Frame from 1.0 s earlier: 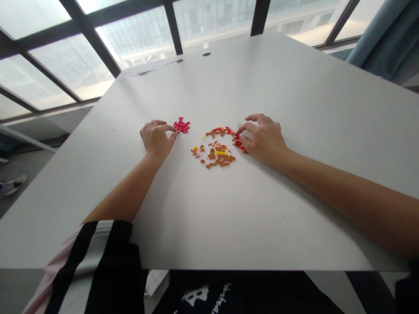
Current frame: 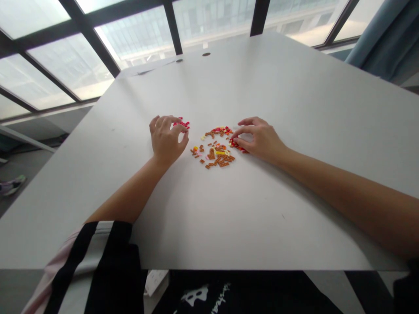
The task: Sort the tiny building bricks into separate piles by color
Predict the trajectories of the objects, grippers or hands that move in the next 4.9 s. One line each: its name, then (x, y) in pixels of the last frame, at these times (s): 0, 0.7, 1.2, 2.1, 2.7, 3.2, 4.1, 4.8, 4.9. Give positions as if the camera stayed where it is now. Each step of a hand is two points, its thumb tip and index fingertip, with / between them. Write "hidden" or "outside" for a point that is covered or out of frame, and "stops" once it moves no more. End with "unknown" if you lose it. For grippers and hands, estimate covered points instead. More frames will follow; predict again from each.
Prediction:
tiny red brick: hidden hidden hidden hidden hidden hidden (230, 140) (222, 142) (219, 146)
left hand: (185, 131)/(186, 133) (189, 135)/(191, 136) (189, 137)/(192, 136) (189, 136)/(191, 137) (189, 137)/(192, 137) (190, 137)/(192, 137) (190, 137)/(192, 138) (209, 142)/(208, 144) (215, 146)/(213, 146)
right hand: (235, 139)/(232, 139) (235, 137)/(230, 138) (234, 132)/(230, 131) (230, 135)/(228, 135) (228, 137)/(225, 137) (234, 137)/(229, 138) (235, 140)/(228, 143) (226, 142)/(221, 144) (223, 144)/(218, 146)

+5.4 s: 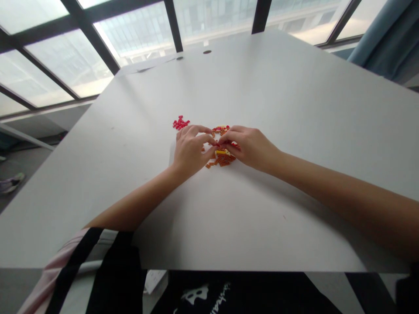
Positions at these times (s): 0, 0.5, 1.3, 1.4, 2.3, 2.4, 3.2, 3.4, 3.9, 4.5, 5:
tiny red brick: (217, 145) (180, 130) hidden hidden hidden hidden hidden hidden hidden hidden hidden
tiny red brick: hidden (220, 145) (220, 144) (218, 144) (182, 131) hidden hidden hidden hidden hidden hidden
bunch of red and brown bricks: (221, 130) (221, 130) (221, 130) (221, 130) (221, 130) (221, 130) (226, 138) (232, 144) (238, 147) stops
left hand: (214, 144)/(215, 146) (179, 129)/(179, 129) (218, 145)/(215, 145) (217, 144)/(215, 145) (180, 129)/(182, 126) (182, 130)/(184, 127) (190, 138)/(191, 126) (190, 138)/(191, 127) (195, 138)/(196, 137) (195, 138)/(196, 138) (204, 140)/(204, 137)
right hand: (223, 144)/(217, 147) (226, 147)/(219, 148) (219, 145)/(219, 143) (218, 144)/(218, 143) (236, 134)/(229, 136) (236, 134)/(228, 135) (223, 141)/(211, 138) (229, 142)/(215, 140) (223, 140)/(219, 145) (226, 141)/(222, 145) (216, 139)/(216, 140)

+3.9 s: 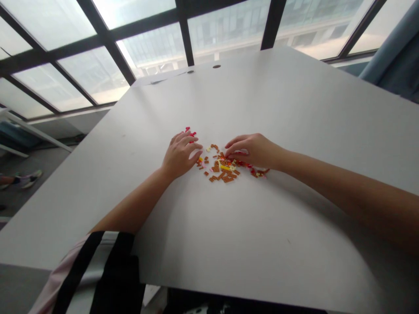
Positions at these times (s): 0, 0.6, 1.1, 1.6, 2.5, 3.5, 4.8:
tiny red brick: hidden (227, 154) (221, 153) (217, 156) (183, 141) hidden hidden
tiny red brick: hidden hidden hidden hidden hidden (226, 157) (186, 143)
left hand: (200, 151)/(201, 149) (201, 151)/(201, 150) (209, 153)/(209, 150) (213, 157)/(213, 157) (181, 140)/(179, 142) (205, 151)/(205, 153) (183, 144)/(183, 143)
right hand: (228, 155)/(224, 159) (230, 155)/(226, 159) (221, 153)/(221, 154) (219, 155)/(218, 157) (234, 145)/(232, 147) (228, 157)/(227, 157) (242, 140)/(240, 139)

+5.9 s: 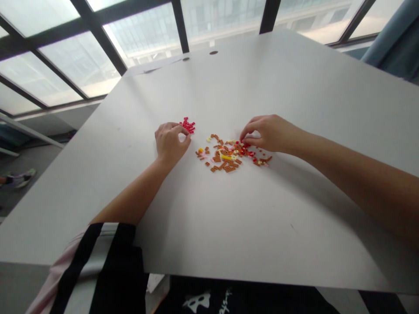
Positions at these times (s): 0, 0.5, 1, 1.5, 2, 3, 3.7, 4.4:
tiny red brick: hidden (240, 143) (229, 142) (221, 143) (183, 130) hidden hidden hidden
tiny red brick: hidden hidden hidden hidden hidden (236, 142) (235, 140) (205, 136)
left hand: (186, 135)/(187, 136) (189, 134)/(189, 136) (212, 146)/(210, 144) (215, 144)/(215, 143) (182, 131)/(183, 129) (174, 127)/(176, 133) (196, 134)/(194, 138) (203, 137)/(202, 137)
right hand: (239, 142)/(239, 144) (239, 143)/(240, 144) (230, 143)/(229, 146) (227, 141)/(222, 145) (236, 142)/(236, 144) (237, 142)/(237, 144) (235, 137)/(235, 140) (231, 138)/(229, 141)

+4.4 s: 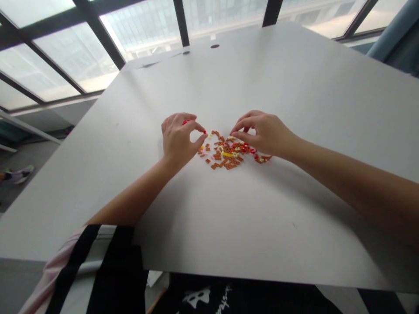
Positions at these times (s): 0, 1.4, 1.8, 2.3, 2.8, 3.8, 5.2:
tiny red brick: hidden (232, 143) (217, 171) (218, 169) (222, 146) (188, 133) hidden
left hand: (203, 134)/(202, 134) (208, 141)/(206, 140) (217, 146)/(217, 146) (205, 134)/(206, 136) (219, 148)/(217, 144) (183, 134)/(183, 133) (188, 134)/(189, 135)
right hand: (231, 135)/(229, 138) (232, 144)/(232, 146) (227, 147)/(223, 149) (222, 168)/(217, 170) (223, 147)/(225, 147) (247, 142)/(249, 142) (241, 145)/(245, 146)

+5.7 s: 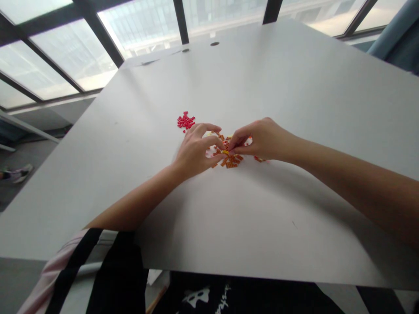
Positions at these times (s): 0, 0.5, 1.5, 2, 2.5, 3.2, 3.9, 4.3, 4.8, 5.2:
tiny red brick: (228, 150) (223, 147) (187, 131) hidden hidden hidden hidden hidden hidden hidden
tiny red brick: hidden hidden hidden hidden (244, 149) (244, 146) (234, 146) (226, 146) (192, 128) (186, 129)
left hand: (223, 153)/(220, 150) (222, 151)/(220, 149) (183, 131)/(184, 130) (183, 131)/(183, 131) (184, 131)/(185, 132) (186, 131)/(187, 131) (205, 138)/(203, 137) (223, 149)/(223, 148) (188, 129)/(189, 128) (183, 129)/(183, 128)
right hand: (233, 149)/(228, 152) (229, 148)/(223, 151) (245, 145)/(241, 148) (251, 144)/(247, 148) (248, 146)/(242, 150) (247, 146)/(242, 149) (237, 144)/(234, 147) (230, 147)/(226, 149) (242, 142)/(239, 145) (248, 147)/(244, 151)

